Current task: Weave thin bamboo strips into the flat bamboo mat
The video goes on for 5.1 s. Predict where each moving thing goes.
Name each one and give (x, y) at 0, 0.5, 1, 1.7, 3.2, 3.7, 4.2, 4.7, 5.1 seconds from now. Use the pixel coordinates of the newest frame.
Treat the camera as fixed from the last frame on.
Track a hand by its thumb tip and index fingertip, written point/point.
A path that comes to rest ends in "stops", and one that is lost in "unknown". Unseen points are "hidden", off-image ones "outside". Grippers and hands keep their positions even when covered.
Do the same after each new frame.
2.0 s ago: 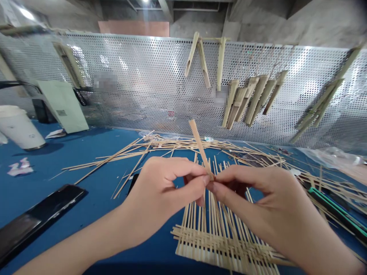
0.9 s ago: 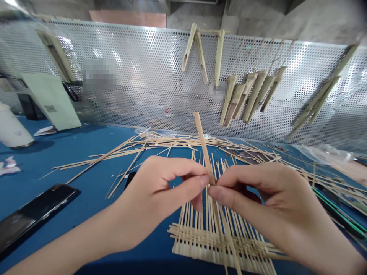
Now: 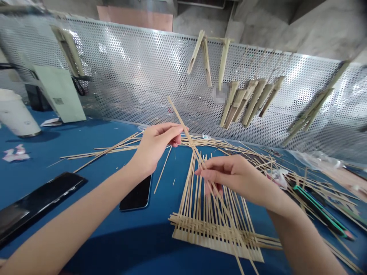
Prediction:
thin bamboo strip: (201, 162) (186, 181) (193, 169) (190, 173) (186, 166) (186, 167) (195, 168) (192, 169) (195, 170)
left hand: (184, 129)/(189, 132) (184, 157)/(190, 174) (189, 187)/(188, 182) (189, 193)/(187, 196) (184, 197)/(187, 197) (184, 196)/(186, 195) (187, 196)/(188, 199) (184, 201)/(184, 214) (186, 203)/(186, 217)
right hand: (199, 173)/(198, 183) (203, 185)/(208, 195) (207, 151)/(214, 133) (187, 186)/(187, 188) (185, 201)/(188, 201) (188, 201)/(188, 203) (188, 198)/(188, 202) (192, 205)/(189, 205) (197, 209)/(189, 207)

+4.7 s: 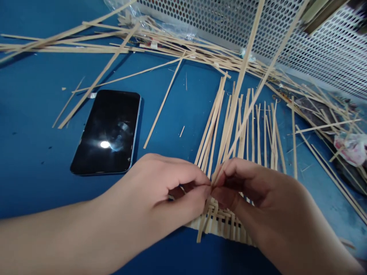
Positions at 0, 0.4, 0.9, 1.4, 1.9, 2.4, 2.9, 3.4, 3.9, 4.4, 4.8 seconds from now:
thin bamboo strip: (232, 115) (240, 118) (232, 113) (264, 121) (246, 115) (246, 106) (233, 103) (233, 103) (216, 101) (228, 94) (245, 98)
left hand: (204, 187)/(201, 215) (207, 192)/(204, 216) (198, 185)/(199, 207) (199, 191)/(205, 210) (201, 191)/(205, 209) (200, 183)/(202, 200) (203, 176)/(208, 197) (202, 174)/(209, 193) (204, 184)/(210, 210) (206, 194)/(201, 223) (205, 201)/(200, 229)
right hand: (217, 190)/(215, 197) (224, 195)/(212, 198) (214, 187)/(213, 188) (211, 187)/(220, 196) (211, 187)/(211, 197) (205, 188)/(214, 190) (209, 177)/(215, 179) (211, 179)/(219, 180) (211, 187)/(218, 189) (213, 188)/(218, 199) (206, 196)/(217, 203)

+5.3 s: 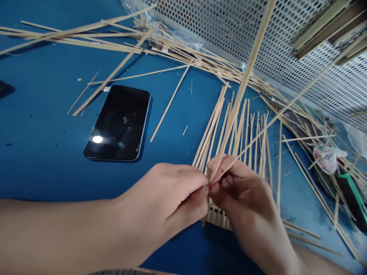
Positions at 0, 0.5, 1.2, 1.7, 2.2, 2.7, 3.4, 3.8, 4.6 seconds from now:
thin bamboo strip: (237, 107) (212, 102) (230, 100) (245, 105) (232, 103) (217, 111) (201, 111) (263, 104) (230, 109)
left hand: (205, 189)/(201, 216) (202, 176)/(200, 211) (204, 181)/(199, 211) (204, 195)/(198, 223) (203, 192)/(195, 217) (203, 184)/(200, 220) (213, 186)/(215, 218) (211, 184)/(214, 217) (206, 187)/(203, 216)
right hand: (206, 185)/(215, 189) (209, 184)/(222, 173) (206, 187)/(227, 168) (205, 189)/(235, 192) (206, 182)/(227, 193) (209, 187)/(243, 190) (215, 190)/(230, 181) (220, 190)/(235, 183) (210, 187)/(245, 189)

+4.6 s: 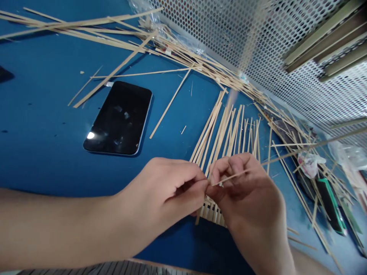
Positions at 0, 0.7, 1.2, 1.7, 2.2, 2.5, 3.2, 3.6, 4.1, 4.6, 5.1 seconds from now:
thin bamboo strip: (228, 113) (229, 111) (215, 103) (206, 129) (214, 117) (233, 86) (237, 62) (268, 65) (223, 72) (228, 67) (241, 72)
left hand: (202, 182)/(198, 208) (200, 177)/(197, 206) (206, 170)/(205, 189) (205, 170)/(207, 190) (215, 179)/(209, 198) (211, 175)/(207, 193) (202, 174)/(200, 196) (202, 177)/(193, 200) (205, 171)/(199, 194) (202, 175)/(191, 202) (199, 176)/(192, 202)
right hand: (206, 182)/(237, 184) (204, 183)/(222, 181) (203, 175)/(223, 168) (208, 179)/(231, 178) (207, 172)/(226, 148) (201, 182)/(222, 153) (204, 170)/(224, 160) (204, 175)/(226, 166) (203, 169)/(214, 160) (206, 172)/(213, 173) (209, 170)/(210, 179)

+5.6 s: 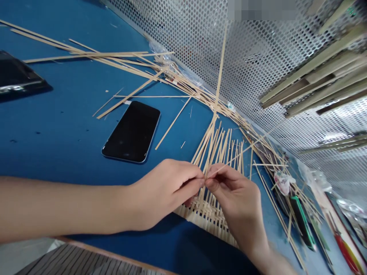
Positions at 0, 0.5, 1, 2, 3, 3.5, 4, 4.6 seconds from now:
thin bamboo strip: (216, 111) (231, 111) (204, 110) (209, 112) (200, 123) (202, 118) (198, 117) (234, 143)
left hand: (201, 179)/(195, 203) (208, 175)/(195, 198) (203, 179)/(195, 198) (200, 179)/(200, 196) (200, 174)/(200, 187) (201, 175)/(202, 188) (201, 168)/(201, 181) (200, 157)/(199, 171)
right hand: (204, 178)/(208, 181) (204, 180)/(208, 186) (203, 183)/(208, 184) (206, 183)/(207, 189) (206, 182)/(203, 187) (204, 180)/(202, 188) (204, 180)/(204, 180) (204, 178)/(205, 184)

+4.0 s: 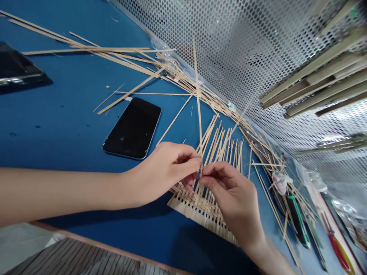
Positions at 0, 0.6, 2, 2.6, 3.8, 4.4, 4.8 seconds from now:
thin bamboo strip: (199, 115) (235, 141) (207, 118) (238, 123) (248, 141) (255, 143) (261, 153)
thin bamboo strip: hidden (194, 107) (183, 122) stops
left hand: (201, 164)/(200, 178) (200, 154)/(199, 167) (203, 170)/(196, 178) (203, 177)/(193, 185) unknown
right hand: (203, 177)/(203, 177) (204, 175)/(205, 180) (203, 168)/(202, 167) (203, 162)/(205, 162) (282, 137)/(274, 138) (347, 141)/(338, 143) (364, 143)/(360, 147)

